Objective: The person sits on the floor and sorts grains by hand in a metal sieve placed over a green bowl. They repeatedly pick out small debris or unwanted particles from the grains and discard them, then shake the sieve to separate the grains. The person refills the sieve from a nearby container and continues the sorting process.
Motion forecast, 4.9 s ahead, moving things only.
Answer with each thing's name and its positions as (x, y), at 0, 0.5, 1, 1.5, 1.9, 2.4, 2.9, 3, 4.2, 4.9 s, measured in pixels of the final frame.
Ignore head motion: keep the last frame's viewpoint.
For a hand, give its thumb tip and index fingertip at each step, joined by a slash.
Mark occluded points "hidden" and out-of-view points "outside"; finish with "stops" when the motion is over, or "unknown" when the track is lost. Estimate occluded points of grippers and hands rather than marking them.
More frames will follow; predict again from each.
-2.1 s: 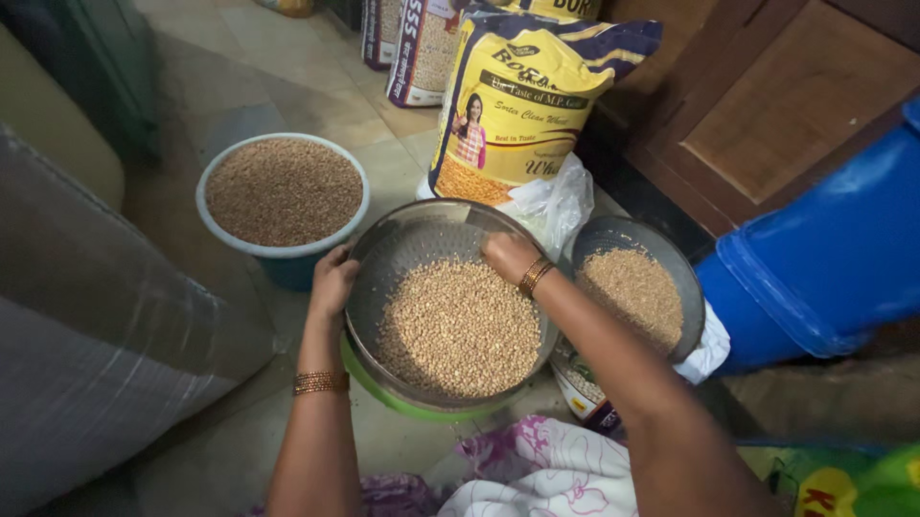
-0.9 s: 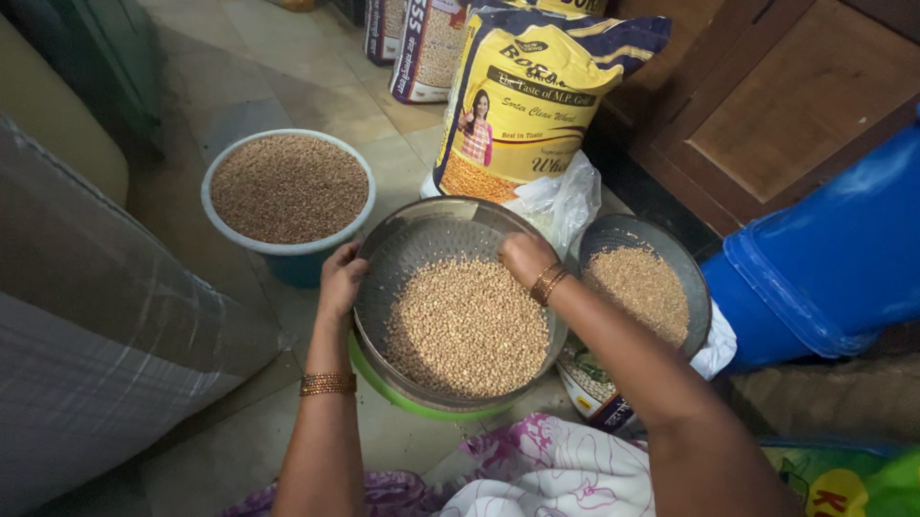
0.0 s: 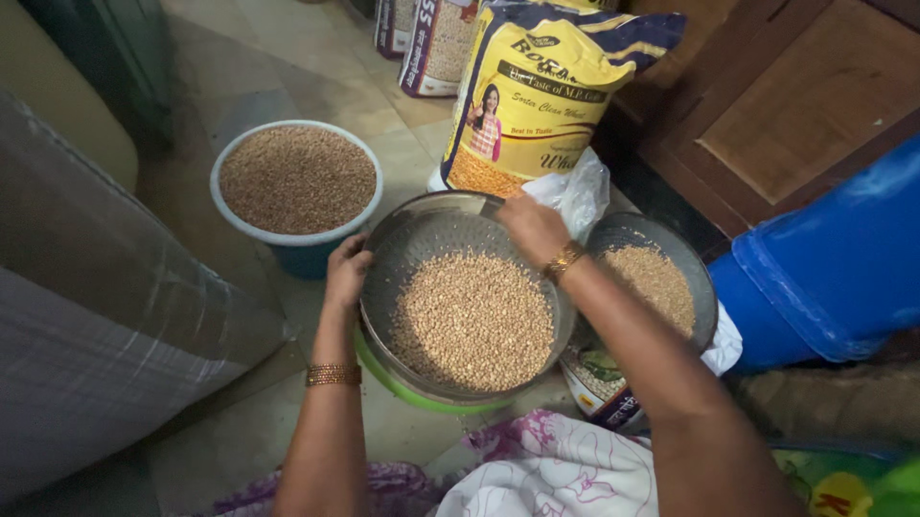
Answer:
right hand: (512, 220)/(506, 217) (472, 250)/(478, 252) (505, 203)/(495, 196) (461, 248)/(465, 249) (512, 175)/(503, 155) (441, 239)/(442, 238) (485, 184)/(482, 172) (476, 193)/(472, 176) (443, 246)/(440, 243) (432, 254)/(431, 253)

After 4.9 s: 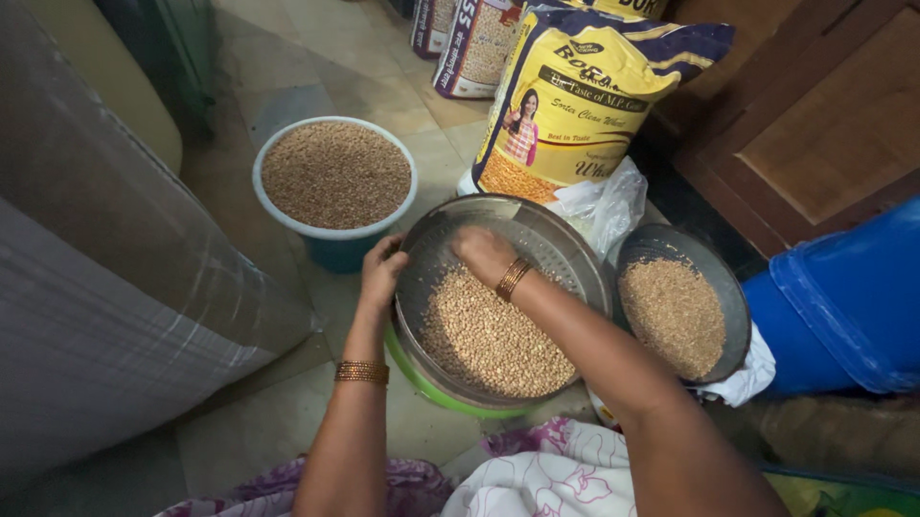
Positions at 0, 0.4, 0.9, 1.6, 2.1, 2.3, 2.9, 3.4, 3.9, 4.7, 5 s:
right hand: (462, 255)/(461, 254) (512, 195)/(512, 195) (478, 261)/(478, 258) (472, 265)/(475, 266) (525, 230)/(524, 226) (530, 251)/(522, 244) (508, 259)/(513, 258) (557, 212)/(550, 194) (520, 254)/(523, 256) (525, 276)/(525, 278) (536, 266)/(536, 267)

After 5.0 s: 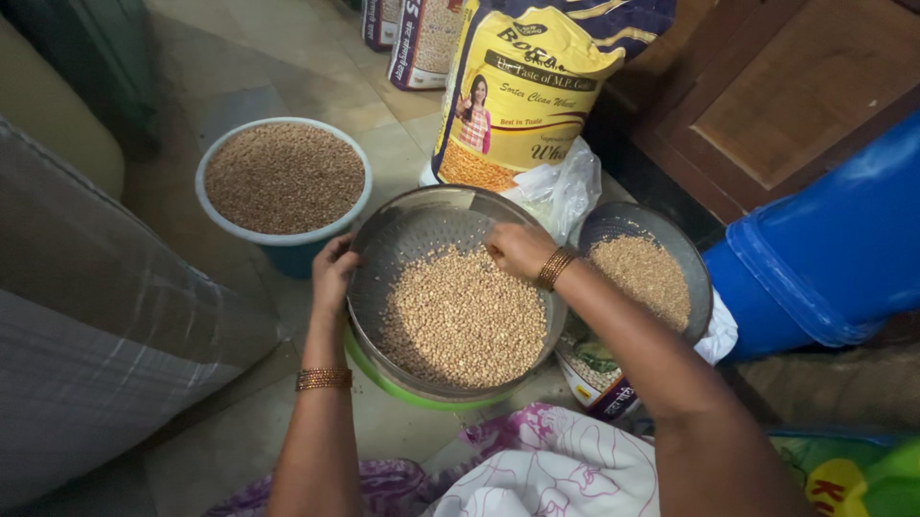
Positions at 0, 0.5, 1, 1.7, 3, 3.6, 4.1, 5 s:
right hand: (498, 256)/(498, 257) (496, 252)/(496, 257) (526, 207)/(515, 191) (498, 249)/(501, 252) (500, 244)/(496, 243) (509, 249)/(510, 255) (502, 254)/(505, 257) (493, 255)/(497, 258)

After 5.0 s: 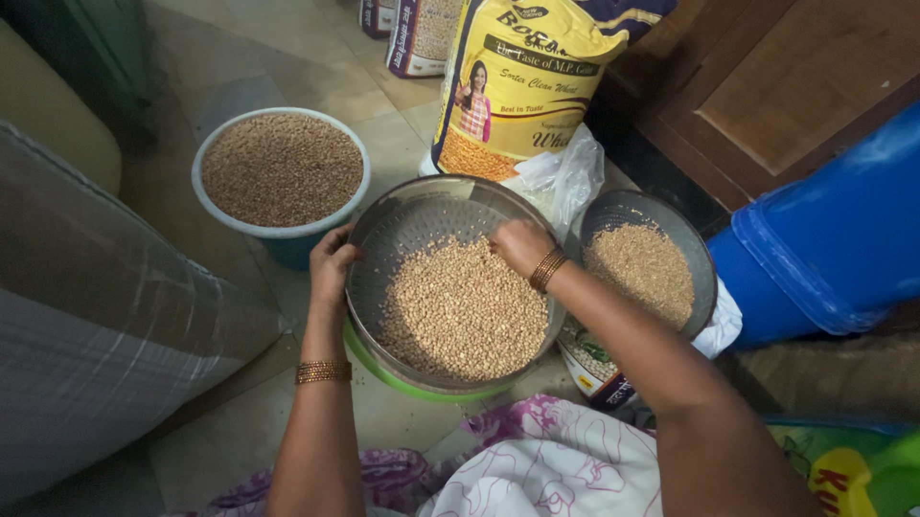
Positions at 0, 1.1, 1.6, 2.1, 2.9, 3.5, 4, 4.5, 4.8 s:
right hand: (492, 246)/(497, 249) (468, 250)/(459, 248) (458, 254)/(448, 253) (470, 227)/(466, 223) (471, 268)/(461, 254) (479, 236)/(473, 238) (435, 283)/(431, 279) (479, 224)/(477, 217) (490, 232)/(489, 229)

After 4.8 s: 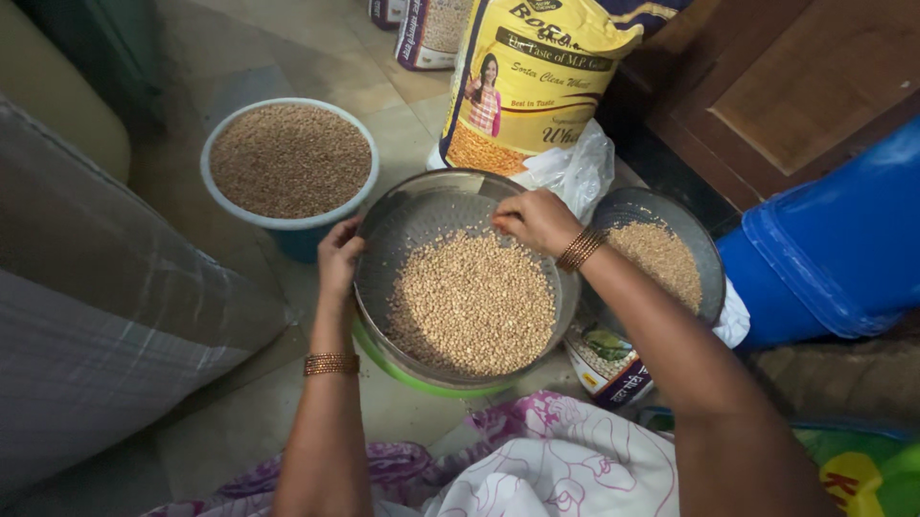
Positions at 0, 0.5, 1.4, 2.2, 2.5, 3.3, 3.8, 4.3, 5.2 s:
right hand: (497, 224)/(496, 221) (530, 252)/(509, 248) (467, 283)/(445, 280) (490, 225)/(489, 227) (486, 229)/(494, 230) (518, 224)/(505, 223) (506, 234)/(492, 232) (491, 248)/(494, 252) (557, 177)/(547, 153)

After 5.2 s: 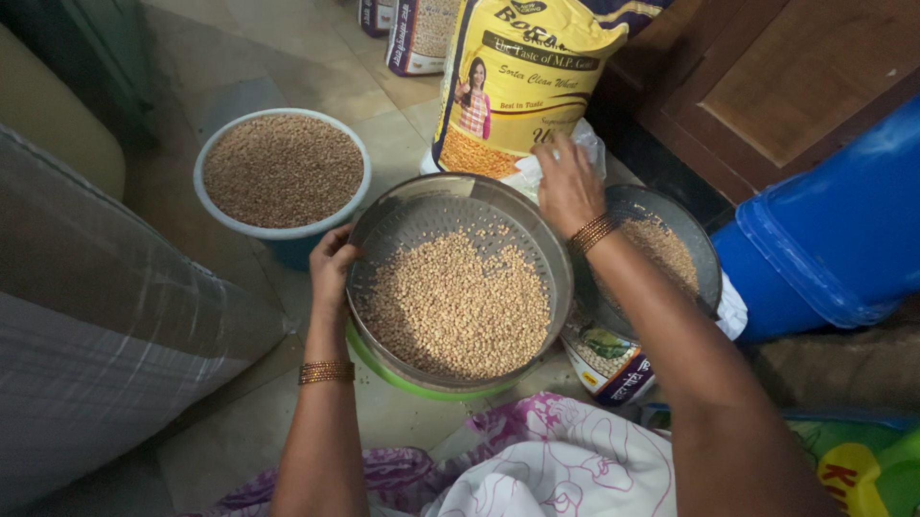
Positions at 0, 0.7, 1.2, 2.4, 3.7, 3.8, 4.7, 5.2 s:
right hand: (548, 177)/(537, 154) (478, 271)/(469, 263) (486, 276)/(470, 284) (404, 325)/(386, 303) (507, 267)/(497, 256) (480, 284)/(468, 273) (498, 251)/(471, 229) (503, 333)/(485, 345)

